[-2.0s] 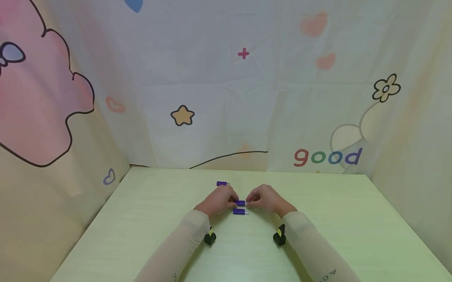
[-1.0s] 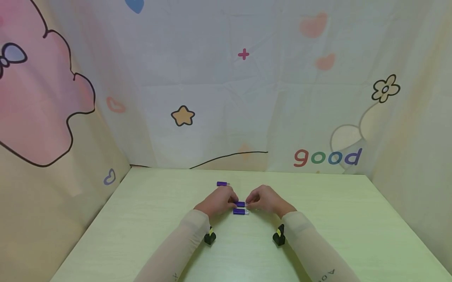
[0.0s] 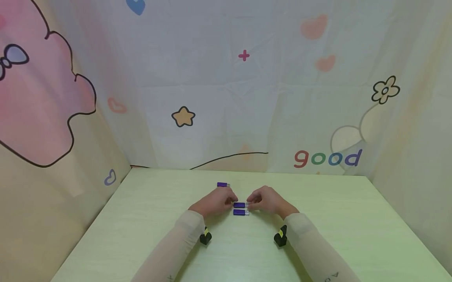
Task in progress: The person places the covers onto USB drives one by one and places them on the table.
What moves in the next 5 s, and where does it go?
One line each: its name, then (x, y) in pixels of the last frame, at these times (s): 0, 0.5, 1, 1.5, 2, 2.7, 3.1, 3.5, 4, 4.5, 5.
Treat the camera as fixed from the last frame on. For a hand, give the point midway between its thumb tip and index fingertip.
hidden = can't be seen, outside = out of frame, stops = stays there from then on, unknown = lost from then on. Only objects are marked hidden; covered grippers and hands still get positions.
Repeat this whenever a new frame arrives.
left hand: (235, 199) (231, 194) (225, 195) (222, 193) (223, 190) (224, 190) (223, 191) (223, 192) (221, 193) (220, 195) (224, 193)
right hand: (248, 201) (252, 195) (260, 195) (265, 195) (264, 192) (265, 192) (265, 193) (265, 195) stops

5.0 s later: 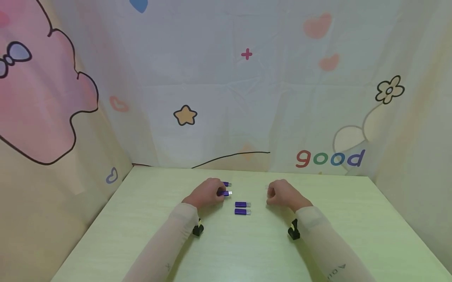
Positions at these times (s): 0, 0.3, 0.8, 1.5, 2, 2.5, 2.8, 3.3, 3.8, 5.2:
purple USB drive: (225, 193) (228, 196) (231, 199) (235, 200) (238, 200) (239, 200) stops
clear USB cap: (268, 197) (268, 197) (263, 199) (258, 200) (253, 201) (250, 200) stops
left hand: (226, 192) (229, 195) (232, 198) (235, 199) (238, 199) (239, 199) stops
right hand: (268, 196) (268, 196) (261, 197) (257, 197) (253, 198) (251, 198) (249, 199) stops

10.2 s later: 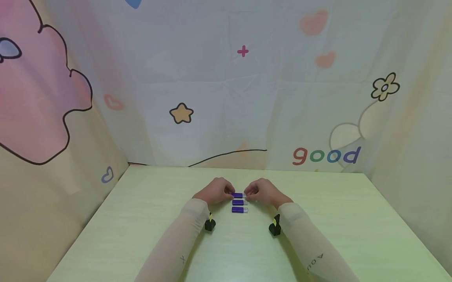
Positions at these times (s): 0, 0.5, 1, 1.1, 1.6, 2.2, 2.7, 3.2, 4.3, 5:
right hand: (245, 193) (245, 193) (248, 192) (250, 191) (256, 186) (261, 183) (262, 184) (263, 184) (262, 188) (263, 189)

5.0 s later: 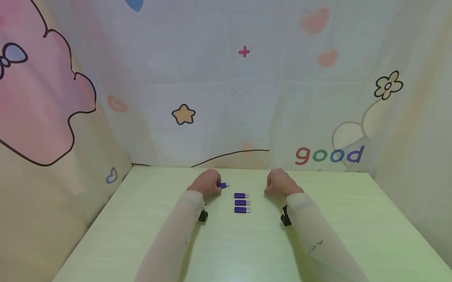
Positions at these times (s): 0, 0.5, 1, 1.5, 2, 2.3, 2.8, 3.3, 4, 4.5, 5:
purple USB drive: (223, 185) (222, 186) (222, 190) (227, 192) (235, 195) (237, 197) (239, 199) stops
clear USB cap: hidden (268, 189) (266, 191) (262, 194) (257, 195) (255, 197) (251, 199) stops
left hand: (221, 186) (221, 186) (222, 189) (227, 192) (234, 194) (236, 196) (239, 198) stops
right hand: (266, 189) (268, 189) (265, 191) (260, 192) (256, 193) (255, 195) (252, 198) stops

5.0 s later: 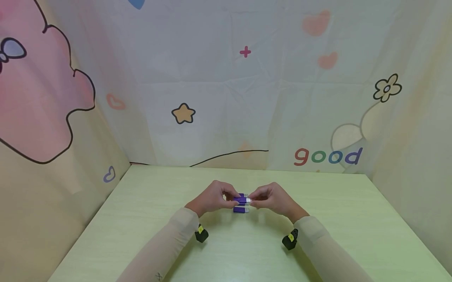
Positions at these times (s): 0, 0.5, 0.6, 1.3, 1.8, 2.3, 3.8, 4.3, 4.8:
purple USB drive: (242, 200) (243, 199) (243, 199) (242, 196) (242, 183) (241, 185) (240, 190) stops
clear USB cap: (249, 200) (250, 199) (249, 199) (250, 196) (249, 183) (247, 185) (246, 190) stops
left hand: (240, 198) (241, 199) (241, 199) (241, 194) (238, 183) (237, 184) stops
right hand: (249, 198) (249, 198) (249, 198) (247, 194) (247, 183) (247, 185) stops

